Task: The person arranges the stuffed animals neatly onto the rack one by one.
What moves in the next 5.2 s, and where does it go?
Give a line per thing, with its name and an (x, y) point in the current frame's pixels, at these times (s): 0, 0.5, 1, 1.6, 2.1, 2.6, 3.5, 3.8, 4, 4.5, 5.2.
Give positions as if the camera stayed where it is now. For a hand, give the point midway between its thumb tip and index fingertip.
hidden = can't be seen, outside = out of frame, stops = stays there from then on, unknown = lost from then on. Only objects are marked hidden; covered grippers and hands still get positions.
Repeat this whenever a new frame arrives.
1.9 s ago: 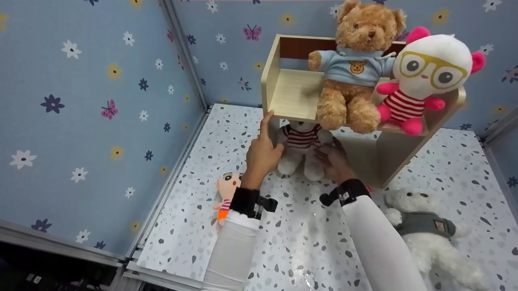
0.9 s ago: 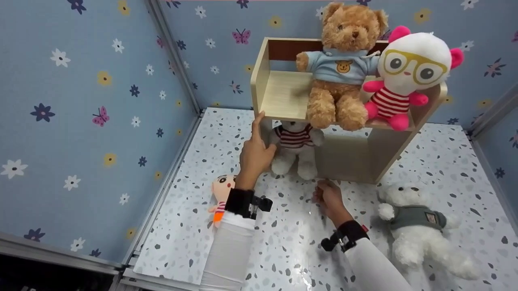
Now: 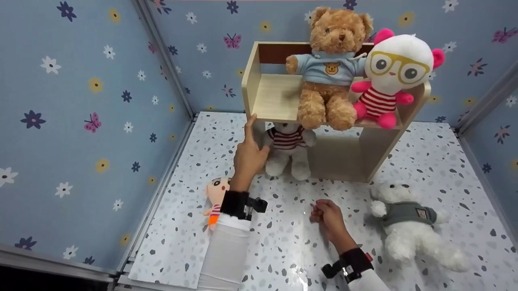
left hand: (254, 128) (254, 128) (253, 130) (266, 150) (306, 186) (341, 205) (378, 230) (386, 235) (383, 239) (376, 244) (366, 243)
right hand: (311, 199) (327, 213) (356, 225) (418, 227) (455, 235) (462, 242) (433, 247) (425, 250) (420, 251) (410, 253) (398, 249)

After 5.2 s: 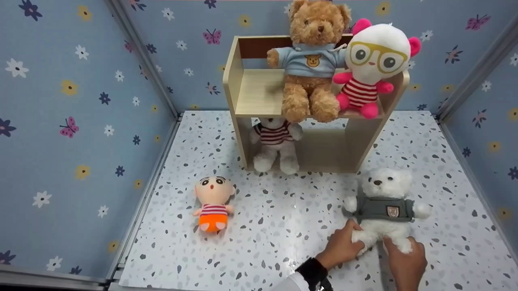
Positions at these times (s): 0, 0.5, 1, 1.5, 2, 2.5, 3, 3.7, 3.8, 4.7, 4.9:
white teddy bear in green sweater: (385, 210) (387, 211) (387, 212) (387, 212) (380, 211) (368, 209) (355, 207) (336, 198) (333, 196) (329, 198) (327, 198)
left hand: (355, 232) (358, 233) (358, 231) (359, 230) (356, 224) (349, 218) (340, 210) (321, 201) (318, 200) (313, 202) (312, 201)
right hand: (386, 235) (395, 236) (398, 238) (398, 237) (393, 234) (382, 233) (370, 231) (361, 218) (361, 215) (387, 124) (389, 105)

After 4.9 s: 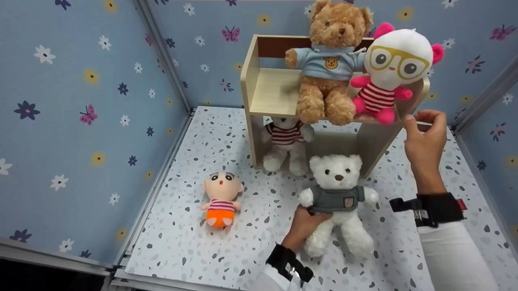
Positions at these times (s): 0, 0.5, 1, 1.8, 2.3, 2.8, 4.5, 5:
white teddy bear in green sweater: (336, 201) (330, 186) (331, 180) (332, 172) (334, 164) (336, 157) hidden hidden
left hand: (320, 203) (315, 190) (314, 183) (315, 172) (316, 164) (318, 157) unknown
right hand: (407, 112) (409, 99) stops

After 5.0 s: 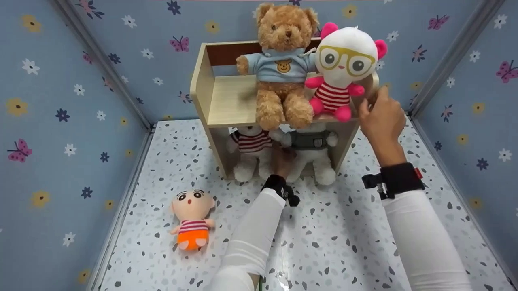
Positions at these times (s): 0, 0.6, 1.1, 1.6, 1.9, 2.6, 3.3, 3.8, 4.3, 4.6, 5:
Shin-chan doll with orange shorts: (193, 219) (193, 219) (193, 219) (193, 219) (193, 219) (193, 219) (193, 220) (193, 219) (194, 220) (195, 220) (210, 221)
right hand: (365, 96) (365, 95) (365, 96) (365, 96) (365, 96) (364, 96) (357, 114) (317, 172) (263, 215) (255, 221) (254, 223)

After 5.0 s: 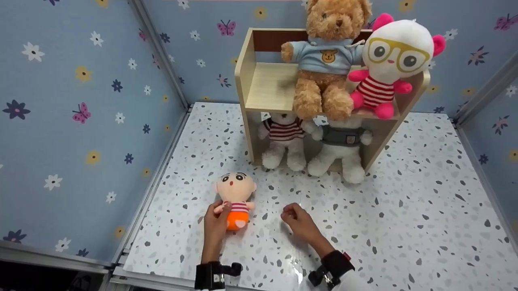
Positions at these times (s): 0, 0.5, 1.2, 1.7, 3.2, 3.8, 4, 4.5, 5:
Shin-chan doll with orange shorts: (236, 200) (255, 205) (270, 213) (273, 215) (272, 216) (272, 215) (273, 215) (277, 212) (283, 212)
left hand: (221, 196) (241, 201) (256, 208) (260, 214) (256, 216) (256, 216) (257, 214) (247, 196) (237, 161)
right hand: (277, 208) (273, 208) (271, 206) (267, 213) (268, 214) (268, 215) (268, 213) (272, 210) (278, 210)

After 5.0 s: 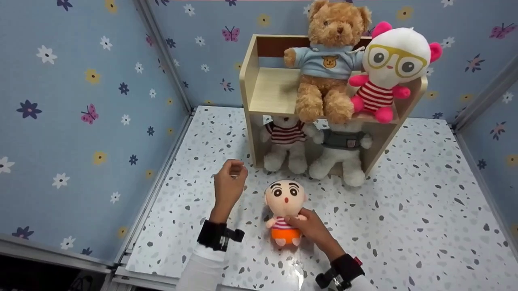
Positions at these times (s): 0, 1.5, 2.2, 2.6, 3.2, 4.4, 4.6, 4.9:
Shin-chan doll with orange shorts: (285, 213) (280, 208) (280, 206) (286, 195) (286, 173) (279, 139) (279, 137) (279, 131)
left hand: (240, 162) (243, 105) stops
right hand: (280, 212) (275, 207) (275, 204) (280, 195) (281, 172) (273, 139) (274, 136) (274, 130)

